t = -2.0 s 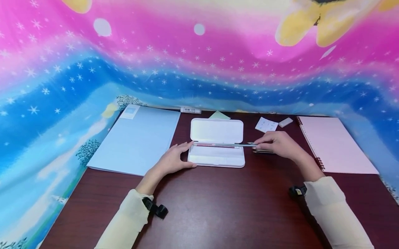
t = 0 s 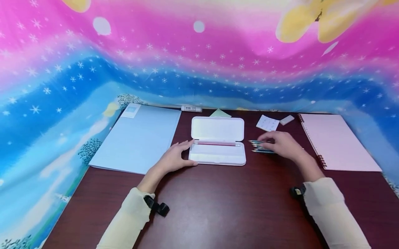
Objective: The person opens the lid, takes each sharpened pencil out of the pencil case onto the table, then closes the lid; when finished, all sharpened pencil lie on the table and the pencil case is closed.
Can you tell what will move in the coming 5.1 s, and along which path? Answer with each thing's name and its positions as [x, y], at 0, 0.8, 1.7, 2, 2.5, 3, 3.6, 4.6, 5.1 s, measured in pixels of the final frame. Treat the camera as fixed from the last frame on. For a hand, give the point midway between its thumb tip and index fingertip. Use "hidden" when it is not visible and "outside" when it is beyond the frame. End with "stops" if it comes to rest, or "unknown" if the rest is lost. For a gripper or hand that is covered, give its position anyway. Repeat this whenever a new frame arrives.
red pencil: [217, 145] [216, 149] [248, 143] [265, 149] [279, 155] [277, 154] [278, 154] [278, 154] hidden
white hinged pencil case: [218, 141] [218, 141] [218, 141] [218, 141] [218, 141] [218, 141] [218, 141] [218, 141] [218, 150]
right hand: [256, 144] [229, 154] [261, 146] [279, 151] [294, 157] [294, 156] [276, 141] [238, 121] [239, 150]

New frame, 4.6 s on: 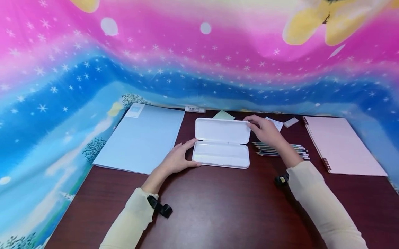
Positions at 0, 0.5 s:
white hinged pencil case: [222, 142] [221, 152]
right hand: [242, 123] [243, 151]

